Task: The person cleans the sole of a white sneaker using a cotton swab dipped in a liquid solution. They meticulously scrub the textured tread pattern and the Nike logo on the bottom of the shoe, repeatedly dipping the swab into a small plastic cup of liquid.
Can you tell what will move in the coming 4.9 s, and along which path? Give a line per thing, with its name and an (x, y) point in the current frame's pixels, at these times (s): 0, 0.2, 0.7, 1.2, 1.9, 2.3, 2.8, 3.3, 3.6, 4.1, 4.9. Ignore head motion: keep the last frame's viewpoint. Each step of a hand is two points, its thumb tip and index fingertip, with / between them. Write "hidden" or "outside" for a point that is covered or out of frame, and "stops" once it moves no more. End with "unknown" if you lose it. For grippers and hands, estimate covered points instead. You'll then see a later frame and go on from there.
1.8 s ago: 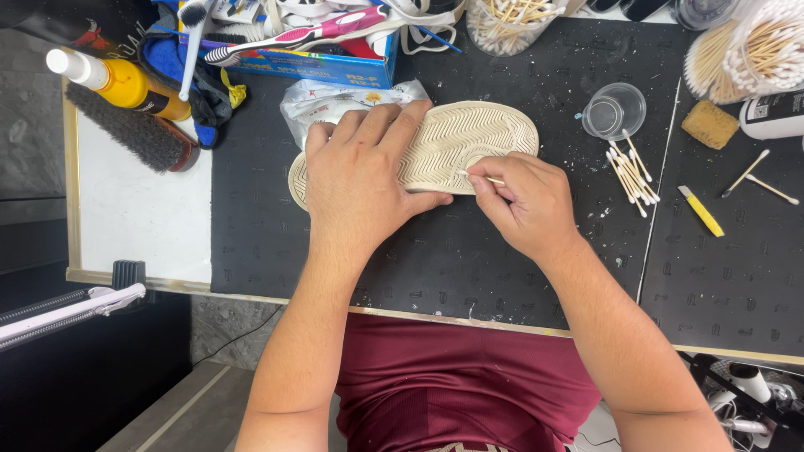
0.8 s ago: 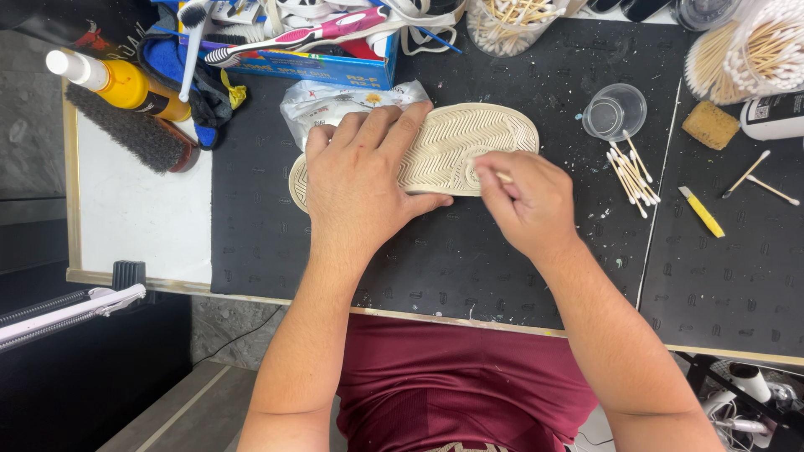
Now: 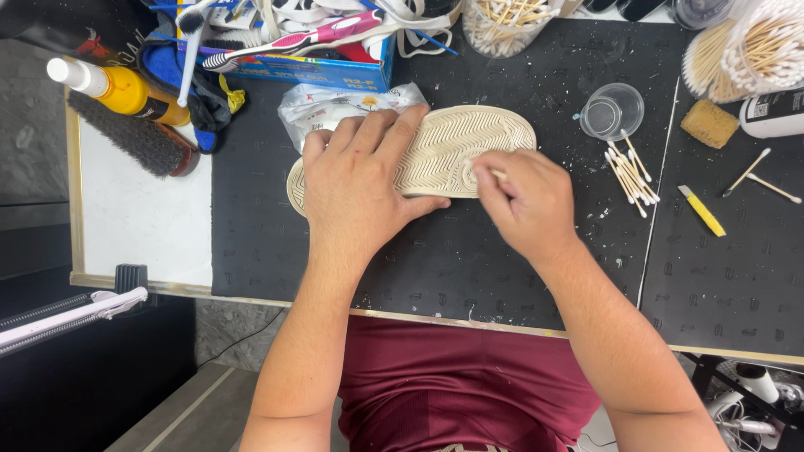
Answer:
wooden cotton swab: (637, 156) (637, 156) (637, 156) (638, 151) (639, 146) (678, 139) (653, 122) (638, 107) (660, 107) (503, 165) (509, 165)

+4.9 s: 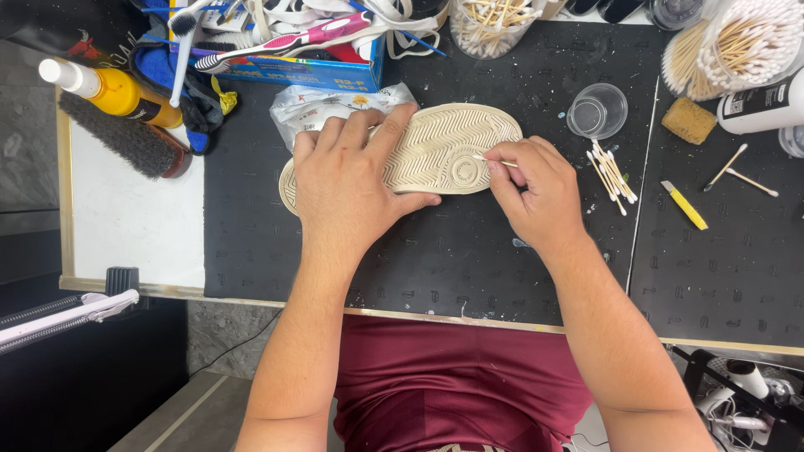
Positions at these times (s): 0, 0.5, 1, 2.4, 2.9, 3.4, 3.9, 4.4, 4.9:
wooden cotton swab: (499, 161) (619, 104) (607, 107) (501, 154) (490, 155) (481, 160) (486, 161) (478, 162) (518, 155)
right hand: (494, 164)/(492, 154) (615, 109)/(621, 111) (600, 108)/(606, 112) (492, 162)/(498, 153) (479, 158)/(485, 153) (475, 163)/(479, 158) (470, 164)/(475, 159) (466, 168)/(470, 163) (503, 155)/(506, 149)

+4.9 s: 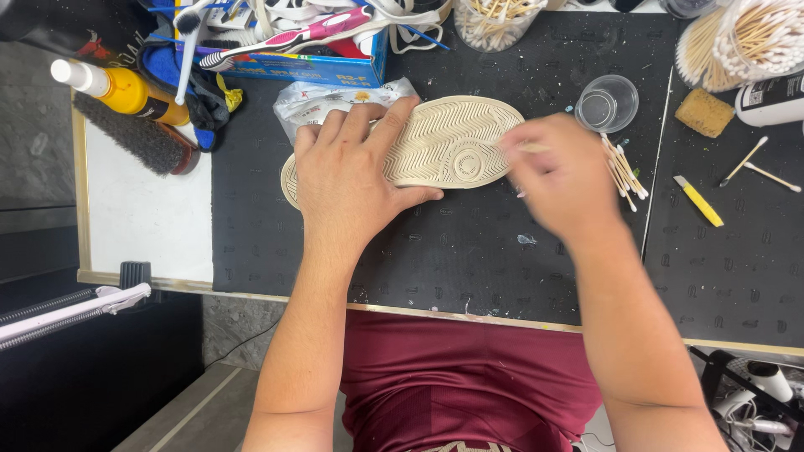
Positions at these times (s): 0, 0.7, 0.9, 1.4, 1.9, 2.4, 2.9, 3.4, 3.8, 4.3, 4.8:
wooden cotton swab: (525, 148) (628, 98) (521, 150) (481, 173) (492, 170) (486, 165) (487, 171) (504, 183) (510, 156) (492, 158) (495, 161)
right hand: (510, 148)/(513, 142) (603, 99)/(611, 103) (515, 145)/(517, 140) (472, 169)/(475, 163) (471, 169)/(477, 166) (472, 171)/(476, 166) (471, 173)/(479, 169) (488, 186)/(493, 181) (496, 157)/(501, 153) (480, 160)/(488, 158) (462, 180)/(470, 173)

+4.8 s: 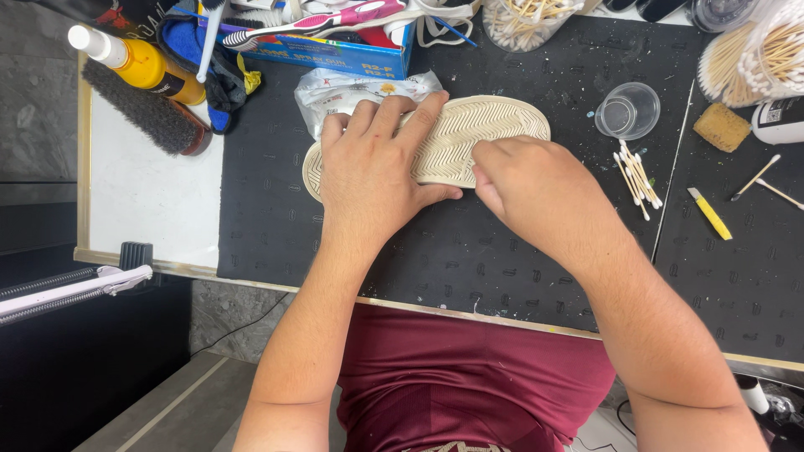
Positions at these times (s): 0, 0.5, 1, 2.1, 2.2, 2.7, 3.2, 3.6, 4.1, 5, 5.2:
wooden cotton swab: (512, 161) (515, 164) (512, 151) (492, 152) (482, 164) (491, 182) (521, 160) (493, 182) (508, 151) (569, 154) (580, 148)
left hand: (456, 202)/(439, 91) (457, 203)/(438, 90) (457, 201)/(438, 89) (457, 200)/(437, 90) (457, 201)/(438, 91) (456, 203)/(441, 91) (458, 201)/(440, 89) (456, 203)/(438, 92) (456, 202)/(437, 91) (445, 202)/(421, 107) (415, 209)/(405, 127)
right hand: (479, 177)/(488, 172) (506, 171)/(519, 172) (498, 154)/(509, 150) (478, 154)/(486, 152) (480, 163)/(482, 160) (483, 186)/(488, 177) (501, 152)/(518, 152) (479, 177)/(491, 171) (491, 148)/(506, 148) (558, 156)/(577, 128) (567, 154)/(580, 133)

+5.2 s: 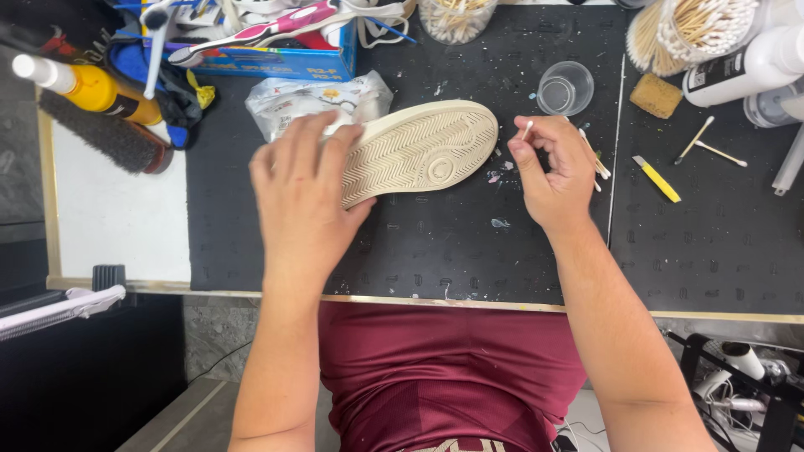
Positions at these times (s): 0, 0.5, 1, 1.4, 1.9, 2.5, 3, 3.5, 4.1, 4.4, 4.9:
white sneaker: (381, 154) (373, 161) (469, 177) (486, 172) (463, 177) (471, 172) (453, 151) stops
wooden cotton swab: (525, 133) (550, 112) hidden hidden hidden hidden hidden hidden hidden hidden hidden
wooden cotton swab: hidden hidden hidden (613, 162) (655, 150) (611, 98) (613, 113) (535, 182) (526, 164) (520, 165) (524, 183)
left hand: (375, 208)/(350, 129) (347, 204)/(266, 120) (416, 137)/(427, 68) (416, 91)/(435, 69) (429, 60)/(462, 69) (454, 94)/(469, 49) (425, 71)/(447, 24) (427, 68)/(447, 25) (433, 73)/(451, 27) (448, 71)/(454, 34) (442, 69)/(452, 29)
right hand: (515, 140)/(523, 119) (546, 117)/(558, 108) (616, 84)/(630, 67) (618, 174)/(624, 161) (653, 162)/(660, 161) (620, 111)/(627, 111) (611, 125)/(616, 124) (551, 185)/(543, 180) (517, 171)/(518, 161) (513, 175)/(516, 166) (522, 178)/(523, 170)

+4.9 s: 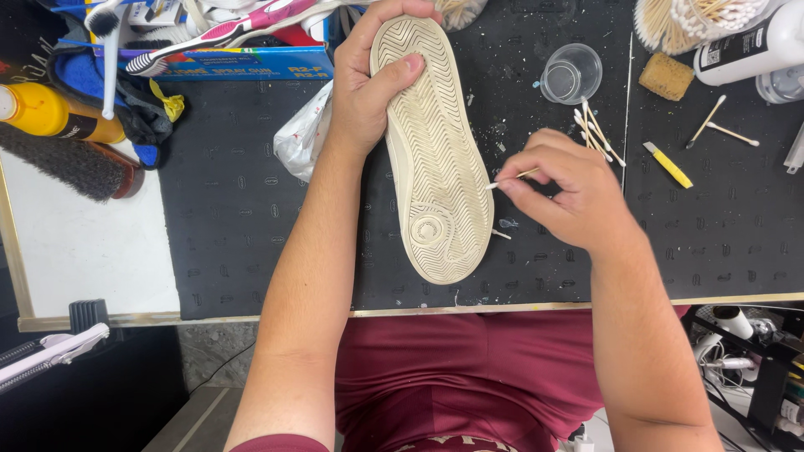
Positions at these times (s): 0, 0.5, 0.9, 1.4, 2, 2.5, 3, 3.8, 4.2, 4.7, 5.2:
wooden cotton swab: (515, 177) (585, 70) (523, 172) (510, 175) (506, 160) (514, 177) (516, 186) (577, 68) (542, 168) (523, 183) (520, 184)
left hand: (417, 60)/(425, 13) (416, 63)/(424, 7) (417, 60)/(421, 10) (417, 60)/(423, 11) (417, 60)/(424, 14) (417, 60)/(424, 15) (417, 59)/(425, 14) (415, 60)/(421, 11) (415, 59)/(416, 14) (429, 79)/(421, 17) (426, 78)/(421, 19)
right hand: (512, 171)/(513, 163) (578, 75)/(586, 78) (513, 175)/(514, 170) (495, 178)/(499, 174) (492, 171)/(496, 168) (497, 181)/(500, 178) (504, 182)/(509, 182) (566, 66)/(576, 72) (536, 165)/(535, 160) (508, 185)/(510, 178) (502, 186)/(507, 182)

